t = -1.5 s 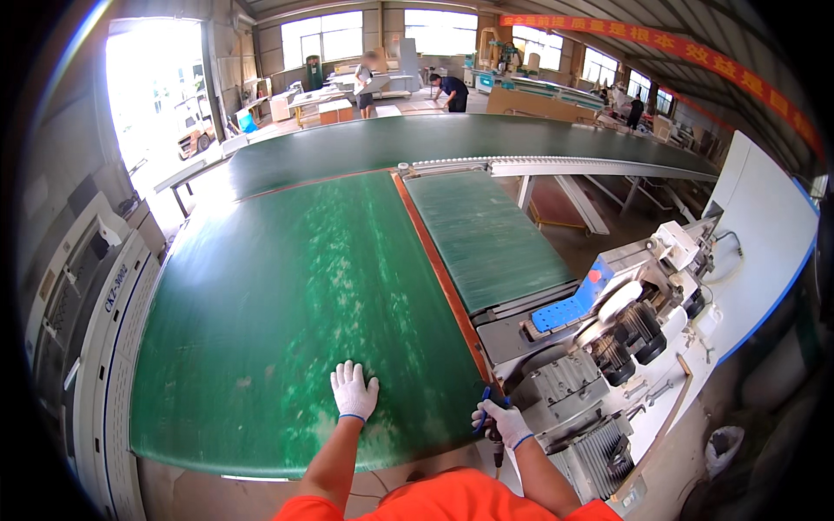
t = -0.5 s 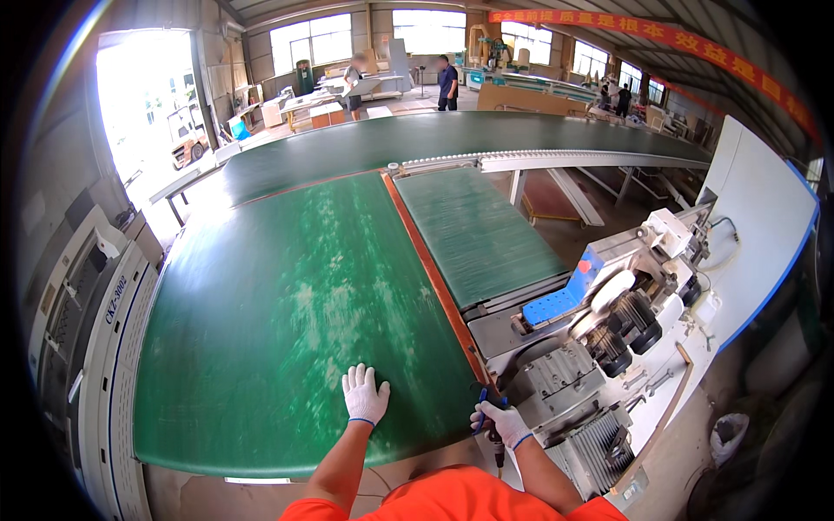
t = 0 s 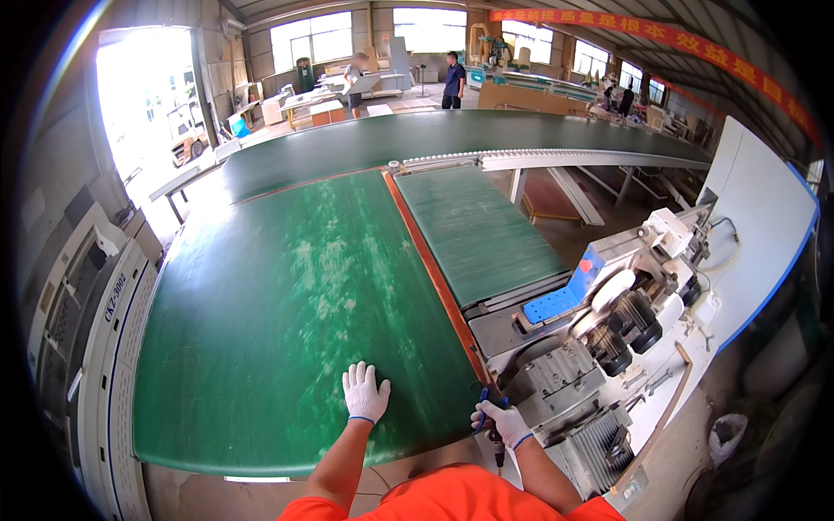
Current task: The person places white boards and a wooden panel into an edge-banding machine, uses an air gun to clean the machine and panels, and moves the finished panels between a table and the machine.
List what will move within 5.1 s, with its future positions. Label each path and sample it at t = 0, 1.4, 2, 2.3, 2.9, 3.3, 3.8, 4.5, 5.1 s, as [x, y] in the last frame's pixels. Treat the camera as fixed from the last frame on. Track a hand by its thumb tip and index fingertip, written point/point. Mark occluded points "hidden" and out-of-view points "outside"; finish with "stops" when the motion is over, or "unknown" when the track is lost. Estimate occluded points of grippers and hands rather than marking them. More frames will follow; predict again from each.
blue and black air gun: [491, 408] [491, 407] [492, 407] [492, 406] [492, 408] [507, 419] [517, 426] [457, 434] [436, 501]
small white rectangular panel: hidden hidden hidden hidden [573, 317] [573, 317] [525, 319] [439, 384] [411, 497]
right hand: [484, 402]/[479, 408] [485, 402]/[479, 407] [485, 402]/[480, 408] [486, 402]/[480, 408] [485, 402]/[479, 407] [498, 411]/[494, 421] [507, 430]/[516, 434] [455, 437]/[453, 448] [439, 511]/[445, 515]

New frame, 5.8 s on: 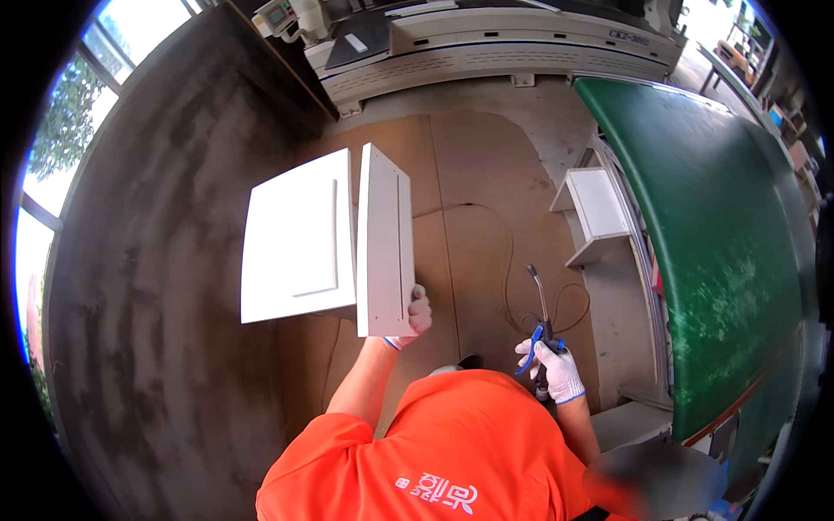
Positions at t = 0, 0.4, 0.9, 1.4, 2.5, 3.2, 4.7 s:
blue and black air gun: [543, 341] [533, 339] [538, 367] [632, 418] [687, 420] [662, 457] [665, 445]
small white rectangular panel: [386, 242] [308, 248] [316, 235] hidden hidden hidden hidden
left hand: [397, 282]/[411, 292] [292, 262]/[293, 279] [418, 264]/[404, 253] [592, 269]/[589, 267] [717, 305]/[723, 290] [722, 328]/[729, 316] [716, 347]/[725, 336]
right hand: [538, 342]/[526, 346] [528, 342]/[517, 344] [531, 369]/[530, 381] [627, 424]/[619, 434] [693, 411]/[686, 409] [666, 450]/[655, 446] [668, 437]/[657, 436]

